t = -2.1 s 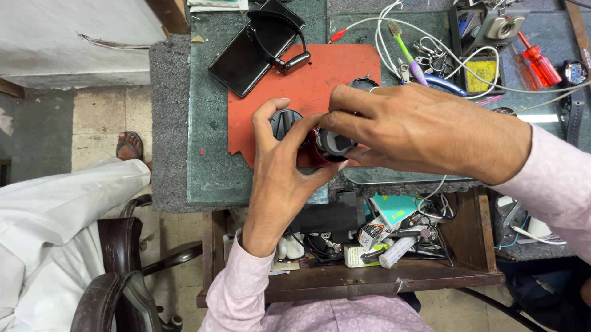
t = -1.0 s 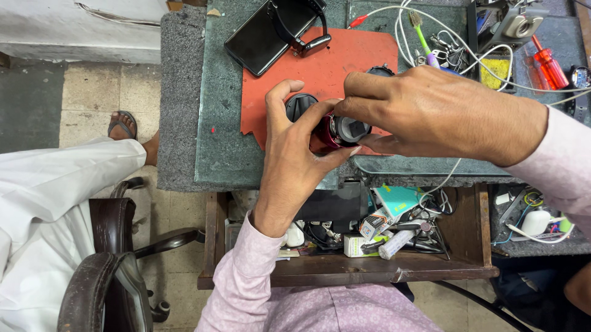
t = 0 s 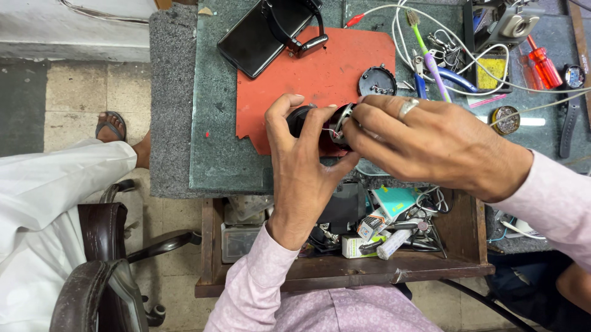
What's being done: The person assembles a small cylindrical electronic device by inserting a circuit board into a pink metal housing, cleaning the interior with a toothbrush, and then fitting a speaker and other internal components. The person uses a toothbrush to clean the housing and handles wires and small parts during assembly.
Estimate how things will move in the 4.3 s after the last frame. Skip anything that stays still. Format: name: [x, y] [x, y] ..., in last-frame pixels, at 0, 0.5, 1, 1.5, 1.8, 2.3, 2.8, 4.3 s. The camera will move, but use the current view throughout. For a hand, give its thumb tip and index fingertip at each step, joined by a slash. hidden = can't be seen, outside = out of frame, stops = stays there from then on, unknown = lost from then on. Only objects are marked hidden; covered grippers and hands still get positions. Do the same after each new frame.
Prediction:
pink cylindrical metal housing: [340, 129] [342, 133] [345, 136] [354, 134] [359, 133] [358, 136] [358, 136] [361, 101]
small round speaker driver: [346, 125] [351, 130] [351, 139] [357, 140] [358, 137] [376, 136] [372, 134] [361, 138]
round black holder with green circuit board: [301, 121] [304, 121] [309, 118] [308, 116] [296, 124] [312, 113] hidden [370, 146]
left hand: [354, 155]/[332, 109] [359, 155]/[327, 114] [357, 156]/[334, 109] [354, 168]/[338, 108] [334, 173]/[327, 109] [361, 144]/[371, 121] [355, 137]/[368, 120] [325, 122]/[351, 48]
right hand: [379, 140]/[354, 119] [362, 161]/[359, 121] [370, 157]/[351, 126] [378, 143]/[360, 111] [352, 166]/[360, 99] [358, 162]/[366, 102] [360, 156]/[364, 102] [361, 163]/[379, 114]

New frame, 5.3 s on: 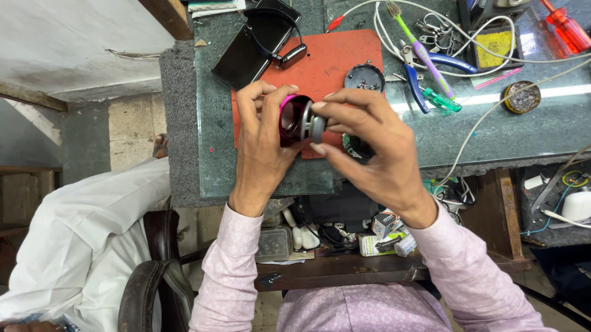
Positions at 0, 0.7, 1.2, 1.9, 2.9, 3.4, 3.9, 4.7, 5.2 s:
left hand: [312, 137]/[292, 88] [309, 135]/[295, 88] [307, 135]/[298, 89] [292, 125]/[296, 93] [308, 125]/[301, 94] [313, 138]/[302, 91] [309, 138]/[302, 89] [302, 125]/[300, 92] [292, 120]/[297, 92]
right hand: [319, 147]/[319, 105] [317, 143]/[317, 102] [314, 143]/[321, 104] [314, 141]/[320, 102] [316, 139]/[318, 101] [319, 136]/[321, 99] [321, 142]/[320, 105] [311, 141]/[309, 104] [308, 138]/[307, 94]

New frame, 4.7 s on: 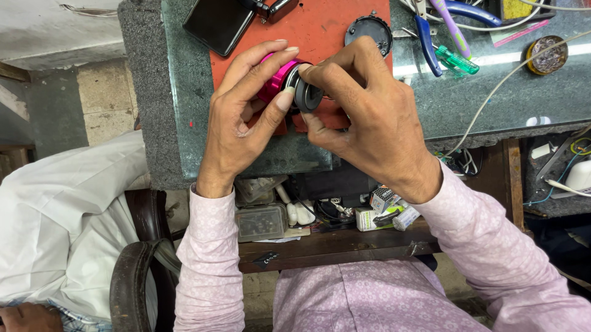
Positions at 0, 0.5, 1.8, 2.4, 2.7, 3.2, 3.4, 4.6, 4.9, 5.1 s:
small round speaker driver: [305, 90] [299, 86] [291, 59] [294, 53] [301, 45] [301, 74] [300, 75] [311, 57] [331, 58] [328, 71]
left hand: [295, 96]/[292, 54] [283, 90]/[288, 54] [303, 104]/[273, 45] [306, 102]/[276, 48] [310, 110]/[274, 48] [313, 118]/[276, 51] [311, 117]/[277, 51] [294, 109]/[270, 51] [302, 108]/[275, 60] [302, 105]/[277, 61]
right hand: [307, 115]/[304, 70] [304, 113]/[302, 57] [305, 82]/[297, 34] [301, 72]/[294, 21] [315, 66]/[305, 27] [320, 91]/[294, 45] [314, 93]/[289, 49] [327, 82]/[322, 22] [335, 88]/[333, 24] [330, 97]/[331, 36]

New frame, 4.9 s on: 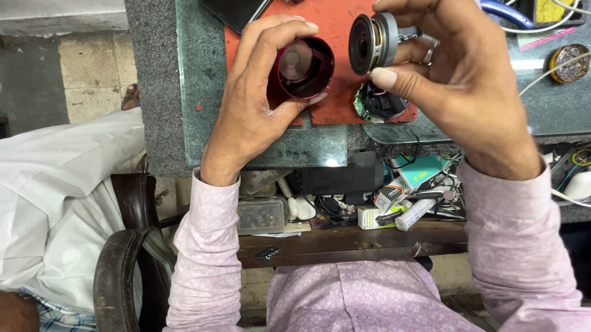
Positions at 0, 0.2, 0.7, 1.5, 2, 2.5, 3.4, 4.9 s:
pink cylindrical metal housing: [304, 68] [304, 71] [300, 73] [293, 76] [304, 70] [300, 71] [299, 74] [305, 85]
small round speaker driver: [373, 43] [368, 58] [331, 79] [314, 77] [361, 56] [342, 68] [329, 93] [330, 96]
left hand: [325, 97]/[307, 41] [326, 94]/[309, 42] [321, 99]/[313, 42] [315, 99]/[313, 43] [333, 102]/[306, 37] [329, 104]/[309, 42] [316, 98]/[311, 55] [307, 99]/[309, 62]
right hand: [373, 78]/[381, 5] [368, 88]/[378, 19] [338, 102]/[338, 56] [336, 97]/[315, 60] [350, 93]/[381, 33] [333, 97]/[353, 46] [324, 114]/[355, 78] [330, 115]/[338, 86]

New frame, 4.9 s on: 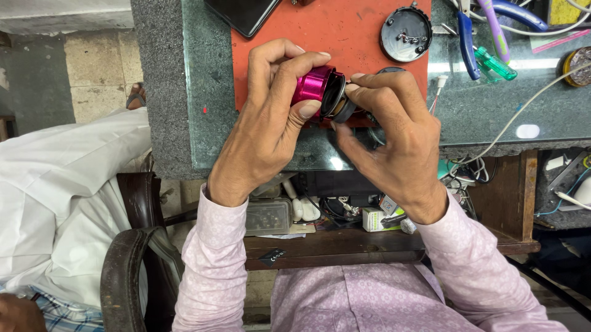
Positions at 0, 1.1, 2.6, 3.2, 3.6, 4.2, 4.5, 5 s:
pink cylindrical metal housing: [316, 90] [305, 85] [309, 95] [311, 102] [303, 108] [301, 100] [298, 101] [295, 100]
small round speaker driver: [341, 101] [332, 94] [341, 101] [340, 107] [330, 106] [329, 102] [320, 102] [310, 98]
left hand: [317, 106]/[320, 66] [315, 99]/[306, 58] [328, 133]/[320, 73] [337, 137]/[321, 77] [319, 155]/[327, 70] [330, 128]/[315, 75] [336, 136]/[314, 76] [336, 140]/[308, 73]
right hand: [340, 120]/[350, 91] [325, 134]/[357, 74] [341, 127]/[363, 86] [340, 133]/[360, 91] [338, 129]/[341, 86] [342, 125]/[342, 75] [338, 127]/[327, 78] [321, 127]/[317, 73]

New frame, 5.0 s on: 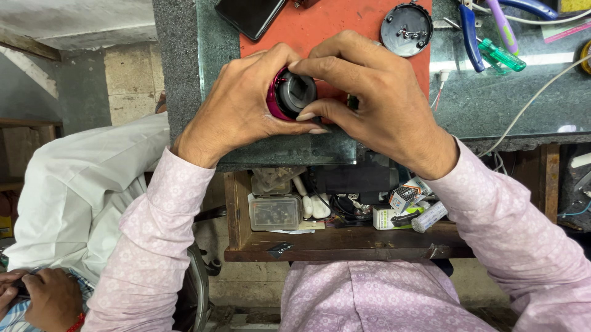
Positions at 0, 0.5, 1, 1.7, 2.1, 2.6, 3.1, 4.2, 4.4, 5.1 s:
pink cylindrical metal housing: [286, 97] [289, 94] [308, 84] [306, 83] [311, 85] [302, 86] [302, 85] [299, 90] [300, 90] [297, 94]
small round speaker driver: [295, 92] [297, 87] [307, 75] [307, 78] [310, 78] [304, 80] [305, 82] [303, 87] [303, 87] [296, 91]
round black holder with green circuit board: [356, 101] [356, 101] [354, 87] [362, 77] [363, 89] [352, 82] [352, 88] [343, 92] [344, 84] [330, 59]
left hand: [324, 132]/[296, 73] [326, 132]/[305, 68] [343, 117]/[309, 49] [318, 115]/[308, 65] [309, 94]/[318, 52] [305, 96]/[310, 50] [307, 99]/[308, 59] [284, 87]/[283, 57] [287, 90]/[286, 59] [295, 97]/[289, 64]
right hand: [308, 119]/[299, 69] [339, 89]/[323, 63] [348, 64]/[333, 54] [360, 114]/[359, 59] [353, 71]/[352, 64] [330, 78]/[328, 56] [332, 79]/[333, 59] [306, 84]/[305, 68] [306, 85]/[309, 73] [322, 110]/[309, 67]

